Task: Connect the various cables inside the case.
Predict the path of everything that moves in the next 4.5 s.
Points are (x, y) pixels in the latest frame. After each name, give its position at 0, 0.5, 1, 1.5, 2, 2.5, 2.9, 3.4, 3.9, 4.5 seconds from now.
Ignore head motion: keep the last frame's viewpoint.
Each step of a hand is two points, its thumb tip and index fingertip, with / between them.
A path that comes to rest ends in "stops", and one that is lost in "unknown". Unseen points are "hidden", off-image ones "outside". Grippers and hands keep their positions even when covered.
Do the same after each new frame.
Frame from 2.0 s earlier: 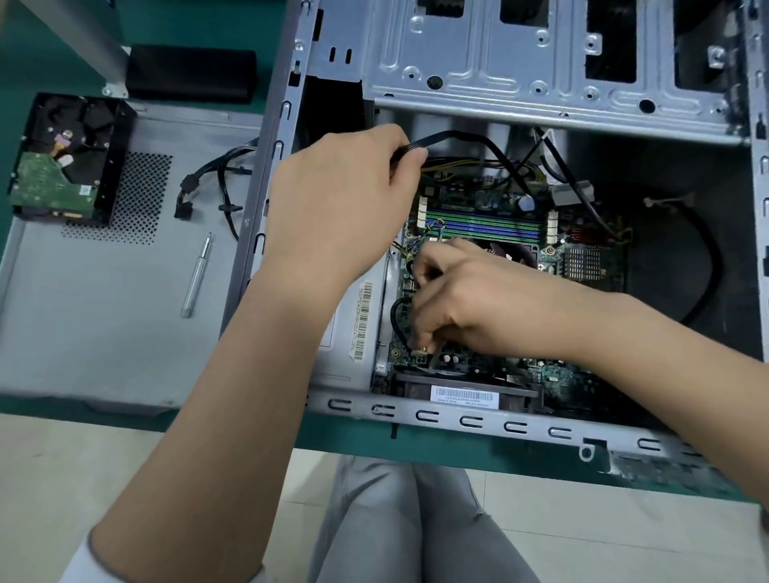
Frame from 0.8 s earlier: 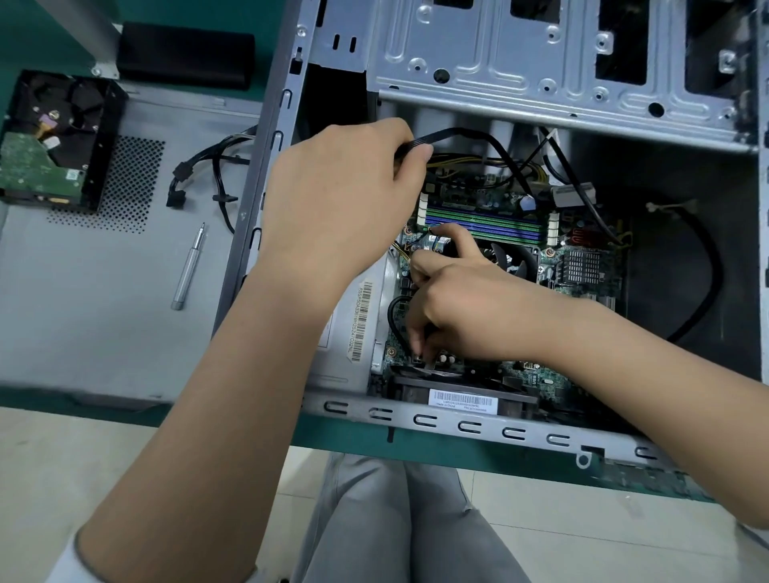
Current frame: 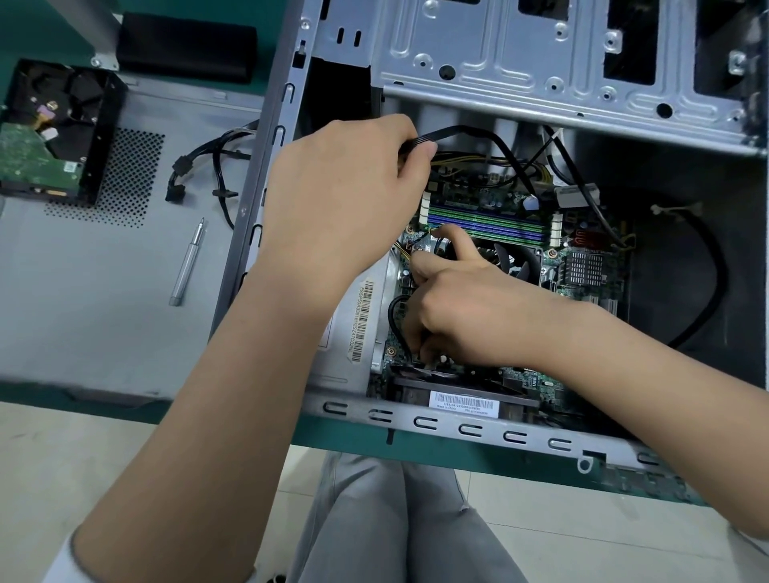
left hand: (428, 129)/(410, 154) (429, 130)/(412, 153) (427, 129)/(410, 155) (424, 130)/(407, 154) (427, 132)/(406, 164) (429, 135)/(408, 168) (427, 135)/(406, 170) stops
right hand: (422, 333)/(411, 337) (425, 333)/(413, 340) (421, 330)/(420, 332) (414, 324)/(399, 320) (406, 325)/(388, 320) (418, 333)/(415, 339) (422, 329)/(415, 333) (417, 329)/(415, 337) (414, 332)/(416, 339) (420, 332)/(415, 333)

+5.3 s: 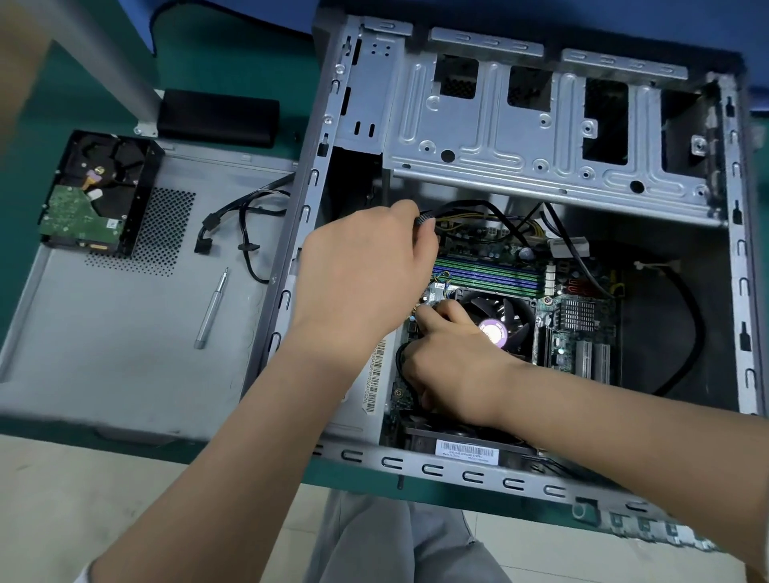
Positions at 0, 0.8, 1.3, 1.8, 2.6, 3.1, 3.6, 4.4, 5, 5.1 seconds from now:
black drive power cable bundle: (419, 221) (407, 221) (408, 213) (281, 214) (205, 147) (435, 149) (582, 241) (372, 240) (336, 244) (338, 247)
black SATA data cable with white label: hidden hidden hidden hidden (254, 115) (625, 147) outside (708, 245) (668, 275) (705, 258)
left hand: (427, 210)/(405, 239) (422, 209)/(403, 237) (420, 223)/(416, 195) (261, 224)/(219, 169) (109, 95)/(150, 106) (418, 110)/(437, 131) (581, 255)/(638, 199) (317, 232)/(325, 190) (275, 245)/(257, 197) (298, 243)/(270, 189)
right hand: (423, 377)/(420, 377) (437, 340)/(461, 268) (448, 304)/(454, 284) (440, 286)/(443, 289) (443, 286)/(454, 277) (649, 124)/(556, 170) (745, 289)/(743, 282) (685, 250)/(633, 241) (650, 300)/(637, 301) (683, 297)/(672, 296)

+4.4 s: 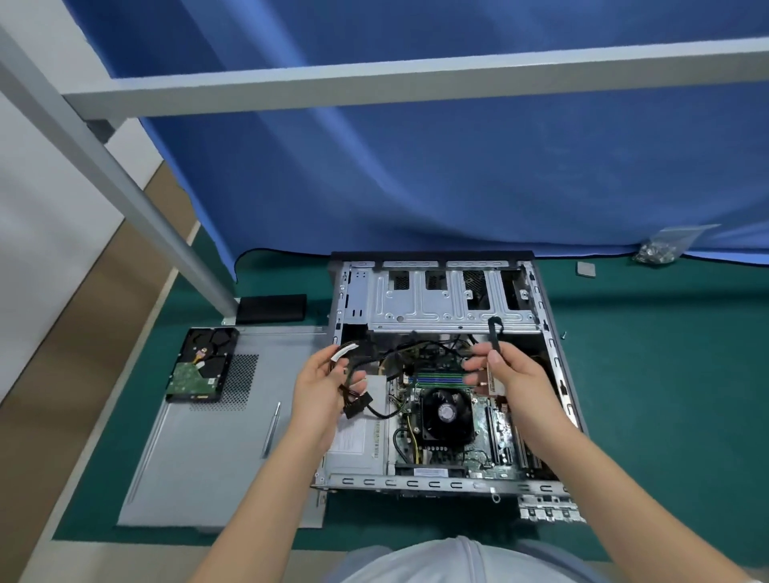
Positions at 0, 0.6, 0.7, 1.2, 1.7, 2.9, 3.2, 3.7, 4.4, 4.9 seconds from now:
black drive power cable bundle: (367, 367) (347, 372) (349, 374) (401, 356) (386, 350) stops
black SATA data cable with white label: (495, 349) (479, 363) (483, 355) (519, 347) (502, 378) (465, 441) (466, 448) (478, 422) (478, 421) (479, 415)
left hand: (340, 367)/(342, 348) (319, 376)/(308, 354) (331, 373)/(315, 350) (419, 370)/(421, 381) (434, 374)/(438, 366) (425, 386)/(426, 388) (428, 384)/(420, 393) (426, 387)/(413, 400) stops
right hand: (489, 351)/(468, 351) (479, 374)/(470, 375) (484, 370)/(476, 371) (496, 367)/(493, 369) (506, 366)/(479, 375) (518, 386)/(515, 389) (495, 408)/(510, 407) (511, 382)/(508, 383) (506, 379)/(501, 383) (505, 376)/(503, 385)

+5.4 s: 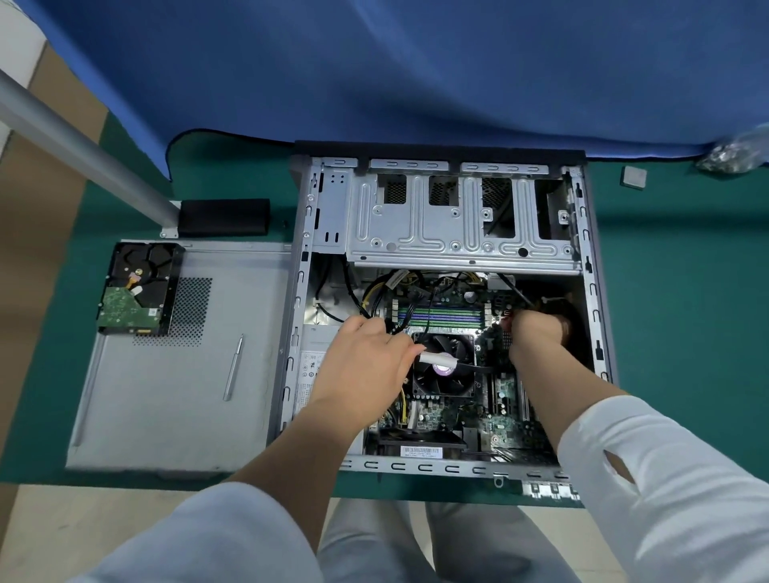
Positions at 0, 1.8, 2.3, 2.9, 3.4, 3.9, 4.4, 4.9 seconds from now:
left hand: (419, 340)/(401, 348) (419, 341)/(397, 360) stops
right hand: (521, 308)/(529, 312) (516, 339)/(513, 336) (519, 347)/(514, 346) (511, 326)/(515, 327) (521, 331)/(531, 315) (519, 331)/(529, 315) (516, 335)/(517, 327) (525, 336)/(522, 331)

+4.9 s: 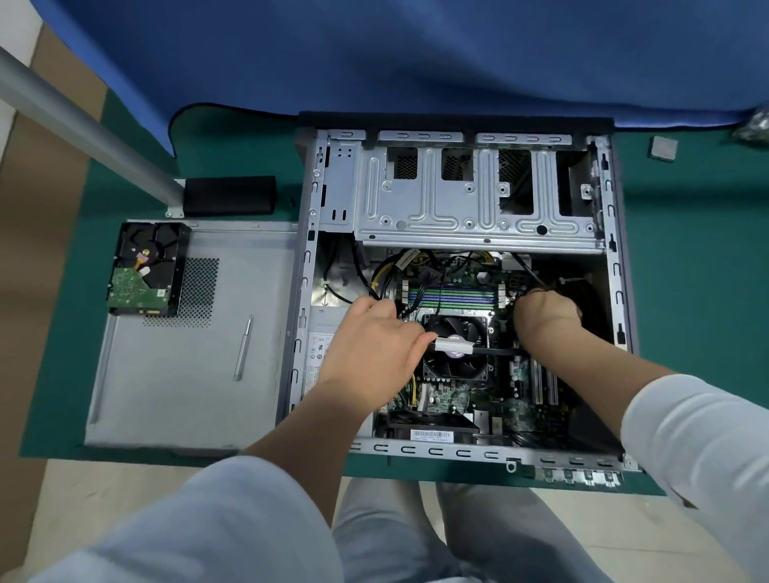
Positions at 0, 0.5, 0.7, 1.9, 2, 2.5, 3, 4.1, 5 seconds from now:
black SATA data cable with white label: (494, 351) (493, 356) (493, 356) (456, 338) (460, 329) (504, 298) (528, 280) (507, 279) (505, 281)
left hand: (429, 327)/(406, 347) (432, 328)/(407, 348) (433, 329)/(406, 350) (410, 328)/(420, 305) (409, 324)/(422, 301) (404, 332)/(420, 318) (408, 327)/(419, 317) (413, 328)/(418, 325) (413, 329)/(418, 327)
right hand: (540, 319)/(536, 313) (542, 316)/(535, 317) (543, 315)/(537, 318) (422, 334)/(420, 302) (435, 337)/(424, 297) (519, 312)/(502, 295) (547, 307)/(535, 302) (529, 306)/(517, 294) (524, 311)/(511, 306)

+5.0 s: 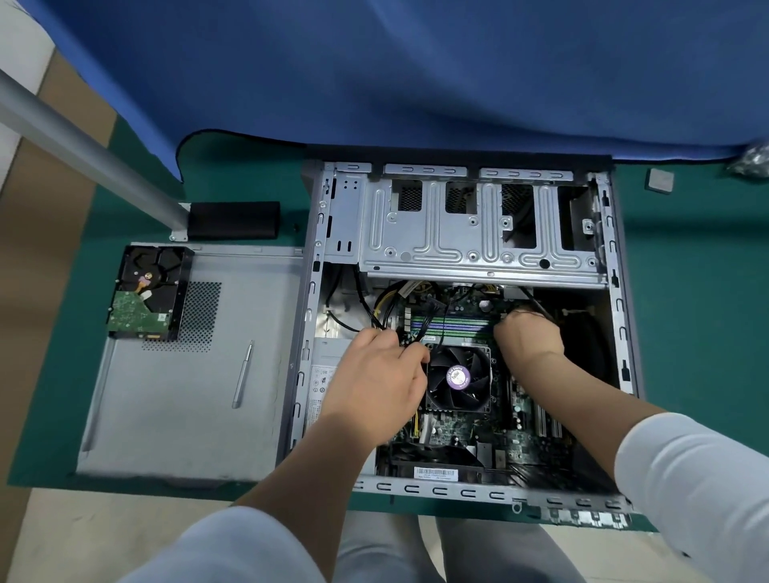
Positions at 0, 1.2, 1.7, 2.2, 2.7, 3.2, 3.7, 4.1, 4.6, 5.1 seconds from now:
right hand: (527, 340)/(513, 334) (537, 334)/(520, 330) (539, 337)/(522, 331) (535, 330)/(527, 329) (536, 330)/(529, 331) (535, 332)/(520, 324) (528, 330)/(515, 329) (525, 335)/(511, 333) (526, 335)/(512, 336) (536, 333)/(521, 335)

